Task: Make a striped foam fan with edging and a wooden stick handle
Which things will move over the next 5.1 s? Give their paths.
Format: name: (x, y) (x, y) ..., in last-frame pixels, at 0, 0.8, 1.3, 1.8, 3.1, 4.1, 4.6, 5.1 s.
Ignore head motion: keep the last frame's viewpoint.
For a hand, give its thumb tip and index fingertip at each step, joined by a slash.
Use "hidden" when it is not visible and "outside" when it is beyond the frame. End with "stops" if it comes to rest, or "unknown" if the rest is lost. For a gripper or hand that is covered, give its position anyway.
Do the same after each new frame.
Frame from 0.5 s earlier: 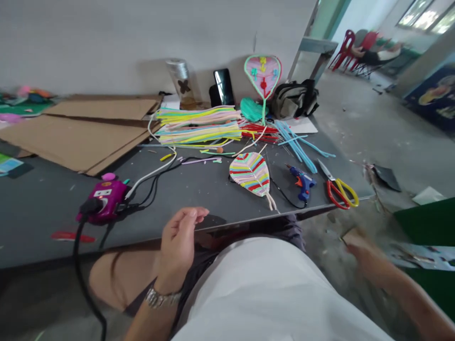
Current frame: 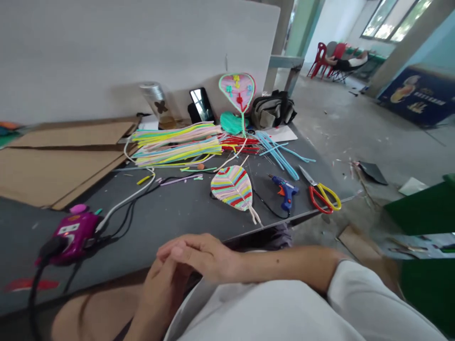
striped leaf-shaped fan: (232, 187) (232, 187) (232, 187) (235, 180) (214, 190) (181, 213) (183, 218) (185, 215)
left hand: (193, 245)/(203, 250) (245, 285)/(229, 230) (163, 239)/(161, 224) (173, 243)/(177, 231) (177, 220)/(186, 219) (154, 228)/(156, 218) (155, 231)/(150, 220) (158, 225)/(157, 214)
right hand: (168, 246)/(156, 260) (217, 194)/(200, 218) (252, 208)/(252, 207) (257, 200)/(262, 206) (236, 220)/(243, 224) (226, 220)/(215, 222) (227, 221)/(218, 224) (228, 223)/(220, 223)

